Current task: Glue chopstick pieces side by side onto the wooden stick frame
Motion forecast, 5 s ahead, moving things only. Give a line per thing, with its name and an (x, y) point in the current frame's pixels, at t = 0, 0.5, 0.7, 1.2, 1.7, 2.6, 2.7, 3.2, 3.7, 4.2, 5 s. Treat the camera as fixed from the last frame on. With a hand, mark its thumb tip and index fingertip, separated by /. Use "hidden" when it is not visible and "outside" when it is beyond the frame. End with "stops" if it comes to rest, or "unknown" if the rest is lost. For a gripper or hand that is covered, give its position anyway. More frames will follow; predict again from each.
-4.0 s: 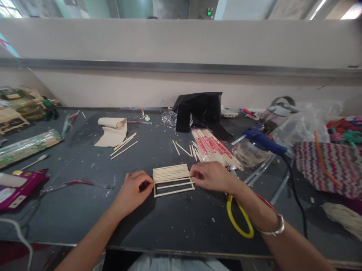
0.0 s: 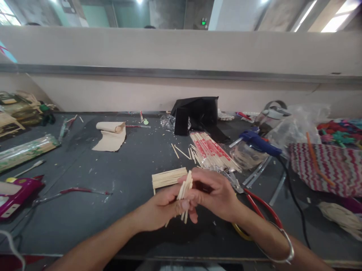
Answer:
bunch of chopstick pieces: (184, 194) (187, 201) (190, 205) (191, 222) (191, 219) (194, 221) (195, 220) (193, 218) (195, 217) (192, 222) (191, 217)
left hand: (191, 202)/(195, 208) (193, 207)/(190, 222) (196, 213)/(196, 220) (194, 217)/(198, 213) (194, 219)/(197, 225) (195, 222)/(205, 215) (196, 224)/(206, 217) (191, 223)/(198, 212) (191, 223)/(196, 208) (184, 221)/(190, 212) (184, 219)/(190, 216)
right hand: (184, 195)/(179, 187) (187, 207)/(185, 202) (186, 205)/(188, 208) (194, 218)/(182, 195) (188, 216)/(176, 195) (180, 216)/(175, 212) (180, 214)/(174, 215) (182, 216)/(175, 203) (185, 214)/(181, 213) (184, 219)/(178, 213) (183, 214)/(183, 213)

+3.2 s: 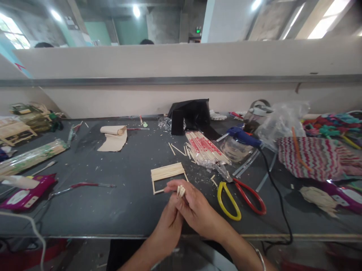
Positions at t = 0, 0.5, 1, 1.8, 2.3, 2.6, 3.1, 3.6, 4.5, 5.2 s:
bunch of chopstick pieces: (181, 193) (181, 191) (179, 194) (179, 192) (179, 194) (177, 198) (147, 182) (149, 183) (149, 180) (149, 179)
single chopstick piece: hidden hidden hidden hidden hidden hidden (199, 176) (173, 183) (165, 179) (164, 179)
left hand: (184, 204)/(191, 197) (184, 204)/(189, 193) (178, 203)/(184, 197) (178, 201)/(184, 200) (178, 201)/(183, 206) (175, 208)/(174, 218) (163, 188)/(160, 192) (158, 188)/(154, 196) unknown
right hand: (175, 196)/(169, 186) (177, 194)/(174, 194) (176, 197)/(171, 194) (175, 194)/(176, 194) (180, 188)/(179, 195) (184, 191)/(182, 194) (220, 169)/(216, 169) (187, 181)/(186, 168) (177, 177)/(181, 180) (178, 179)/(178, 181)

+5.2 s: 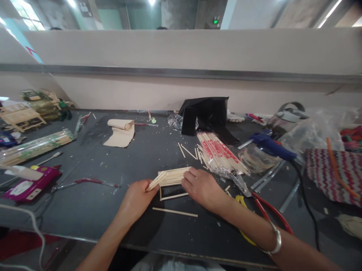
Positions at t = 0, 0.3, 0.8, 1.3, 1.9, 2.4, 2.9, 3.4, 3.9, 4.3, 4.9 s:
blue hot glue gun: (269, 145) (269, 145) (269, 145) (269, 145) (269, 145) (269, 145) (266, 142) (213, 175) (182, 187) stops
bunch of chopstick pieces: (156, 181) (157, 182) (156, 182) (156, 182) (156, 183) (151, 186) (130, 172) (132, 171) stops
single chopstick piece: (171, 184) (172, 184) (178, 182) (178, 182) (178, 181) (178, 183) (147, 154) (148, 155) stops
left hand: (158, 185)/(155, 195) (157, 185)/(156, 194) (157, 185)/(155, 193) (157, 185)/(156, 193) (157, 186)/(156, 193) (159, 191)/(154, 196) (143, 175)/(143, 178) stops
right hand: (187, 185)/(187, 187) (187, 184)/(188, 186) (205, 168)/(205, 174) (202, 177)/(201, 184) (201, 178)/(199, 183) (198, 177)/(199, 182) (251, 148)/(271, 133) (220, 177)/(211, 175) (189, 191)/(185, 199) stops

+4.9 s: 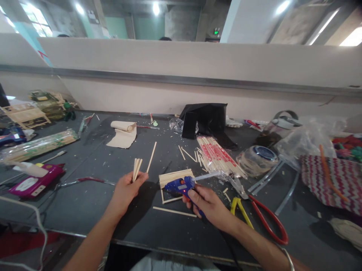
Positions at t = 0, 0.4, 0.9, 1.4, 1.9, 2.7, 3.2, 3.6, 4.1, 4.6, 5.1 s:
blue hot glue gun: (183, 187) (188, 185) (224, 188) (221, 186) (221, 186) (234, 183) (264, 150) (266, 151) (270, 154) stops
bunch of chopstick pieces: (137, 169) (136, 168) (135, 169) (136, 169) (136, 169) (136, 169) (149, 186) (153, 193) (156, 194) (151, 184) (155, 186)
single chopstick piece: (152, 157) (151, 157) (152, 157) (152, 158) (152, 158) (152, 159) (174, 175) (178, 183) (175, 187) stops
left hand: (148, 175)/(146, 179) (147, 175)/(145, 179) (148, 174)/(145, 178) (148, 175)/(144, 178) (149, 175)/(144, 178) (149, 175)/(145, 179) (158, 189)/(156, 190) (158, 193)/(161, 193) (160, 194)/(164, 195) (158, 186)/(156, 193) (160, 188)/(158, 194)
right hand: (188, 190)/(185, 200) (195, 189)/(191, 199) (230, 193)/(224, 200) (227, 190)/(222, 199) (227, 190)/(222, 200) (242, 188)/(232, 189) (259, 152)/(264, 144) (255, 155)/(257, 145) (188, 186)/(186, 187) (187, 186)/(188, 189) (187, 185)/(188, 189)

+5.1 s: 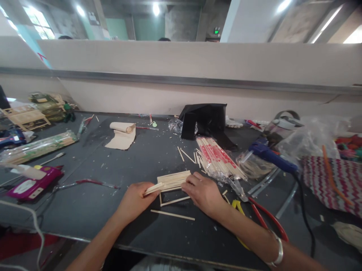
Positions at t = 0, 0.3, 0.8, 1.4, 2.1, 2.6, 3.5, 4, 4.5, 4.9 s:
bunch of chopstick pieces: (153, 188) (153, 188) (156, 190) (156, 189) (154, 185) (155, 185) (156, 181) (154, 179) (149, 179) (154, 184)
left hand: (158, 191)/(156, 197) (155, 190)/(155, 197) (158, 192)/(155, 197) (157, 191)/(156, 195) (152, 188)/(151, 196) (154, 190)/(152, 196) (153, 184)/(152, 190) (153, 182)/(150, 189) (149, 183)/(145, 192) (153, 185)/(150, 194)
right hand: (186, 188)/(186, 191) (187, 184)/(186, 185) (202, 183)/(199, 188) (198, 182)/(197, 186) (202, 187)/(200, 192) (197, 196)/(198, 200) (193, 182)/(193, 189) (193, 181)/(193, 188) (197, 184)/(196, 189) (196, 183)/(194, 189)

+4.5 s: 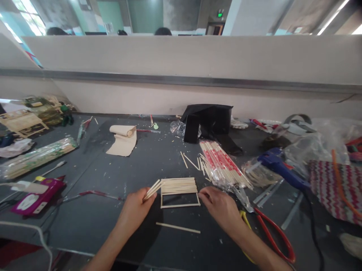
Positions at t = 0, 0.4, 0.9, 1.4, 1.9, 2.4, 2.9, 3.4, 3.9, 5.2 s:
bunch of chopstick pieces: (153, 190) (158, 193) (161, 191) (161, 188) (146, 194) (191, 240) (170, 215) (187, 215) (194, 231) (188, 224)
left hand: (153, 194)/(150, 203) (157, 196)/(154, 205) (157, 195)/(157, 200) (157, 191)/(156, 198) (157, 196)/(159, 205) (183, 249)/(189, 250) (164, 223)/(169, 227) (188, 226)/(191, 235) (196, 234)/(206, 231) (190, 232)/(196, 233)
right hand: (202, 193)/(201, 198) (200, 193)/(199, 198) (199, 193)/(198, 199) (199, 191)/(200, 199) (207, 206)/(214, 223) (187, 237)/(188, 246) (193, 232)/(189, 232) (191, 215)/(190, 209) (189, 234)/(183, 229) (183, 230)/(179, 230)

